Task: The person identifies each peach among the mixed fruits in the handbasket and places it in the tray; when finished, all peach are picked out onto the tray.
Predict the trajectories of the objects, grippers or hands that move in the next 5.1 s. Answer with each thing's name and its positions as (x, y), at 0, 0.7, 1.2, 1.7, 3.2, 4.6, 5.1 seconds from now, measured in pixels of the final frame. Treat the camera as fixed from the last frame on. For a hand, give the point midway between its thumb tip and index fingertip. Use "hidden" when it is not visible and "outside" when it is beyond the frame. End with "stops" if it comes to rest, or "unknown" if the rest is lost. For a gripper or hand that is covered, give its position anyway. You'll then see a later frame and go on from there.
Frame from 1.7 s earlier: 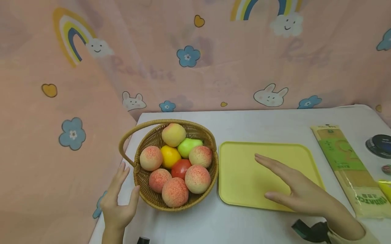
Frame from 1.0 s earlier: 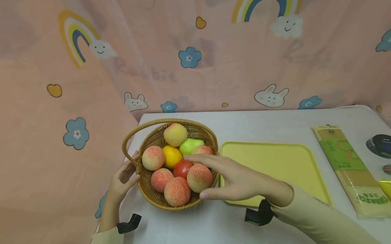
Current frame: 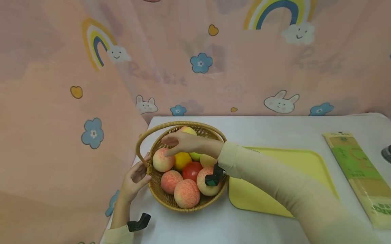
speckled pink peach: (163, 160) (163, 159) (163, 160) (162, 160) (202, 160) (244, 149) (239, 145)
right hand: (170, 147) (171, 154) (170, 155) (169, 157) (213, 161) (253, 151) (257, 147)

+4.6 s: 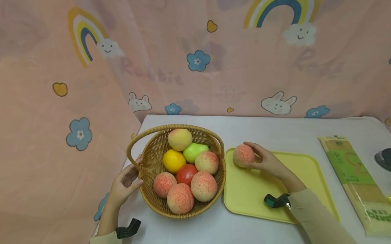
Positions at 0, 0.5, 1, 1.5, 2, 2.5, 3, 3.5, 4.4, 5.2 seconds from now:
yellow peach with red blush: (180, 139) (180, 139) (180, 139) (180, 139) (180, 139) (178, 139) (178, 139) (178, 140) (178, 142) (178, 158)
right hand: (249, 153) (254, 150) (240, 164) (199, 156) (181, 140) (181, 136) (179, 136) (183, 135) (184, 139) (186, 155)

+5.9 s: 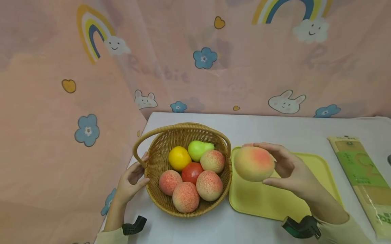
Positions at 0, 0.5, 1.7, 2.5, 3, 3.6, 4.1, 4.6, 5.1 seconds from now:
yellow peach with red blush: (254, 163) (281, 159) stops
right hand: (265, 163) (289, 156) (292, 152) (253, 171) (220, 173) (210, 177) (212, 181) (213, 184) (212, 179)

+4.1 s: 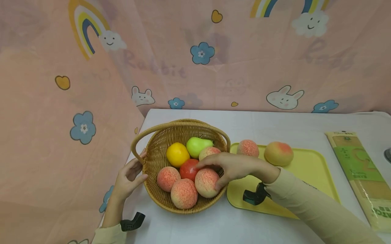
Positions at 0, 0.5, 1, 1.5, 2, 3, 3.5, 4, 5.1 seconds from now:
large speckled pink peach: (208, 182) (208, 182) (205, 176) (219, 175) (275, 162) (314, 158) (312, 158) stops
right hand: (209, 178) (211, 180) (209, 176) (224, 172) (280, 160) (317, 151) (317, 153) (323, 149) (228, 163)

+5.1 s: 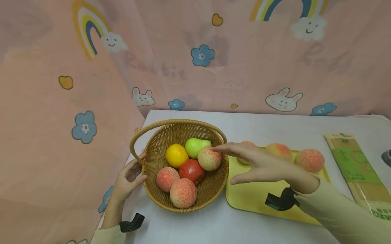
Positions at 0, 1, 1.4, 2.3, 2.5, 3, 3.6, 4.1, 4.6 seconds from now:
deep pink peach: (167, 180) (167, 180) (166, 180) (163, 174) (161, 171) (169, 167) (217, 178) (249, 185) (250, 188)
right hand: (226, 164) (166, 165) (169, 175) (166, 172) (164, 168) (172, 165) (224, 175) (255, 182) (254, 183)

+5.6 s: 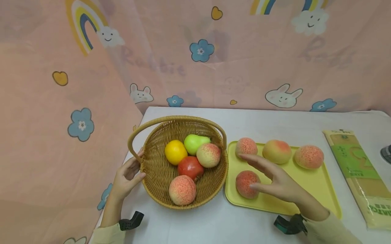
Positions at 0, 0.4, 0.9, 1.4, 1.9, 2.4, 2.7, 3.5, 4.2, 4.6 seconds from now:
large speckled pink peach: (183, 190) (183, 190) (183, 190) (183, 190) (183, 191) (183, 190) (178, 189) (166, 174) stops
right hand: (250, 170) (222, 174) (191, 176) (186, 181) (187, 185) (188, 188) (188, 180) (184, 178) (166, 165) (167, 170)

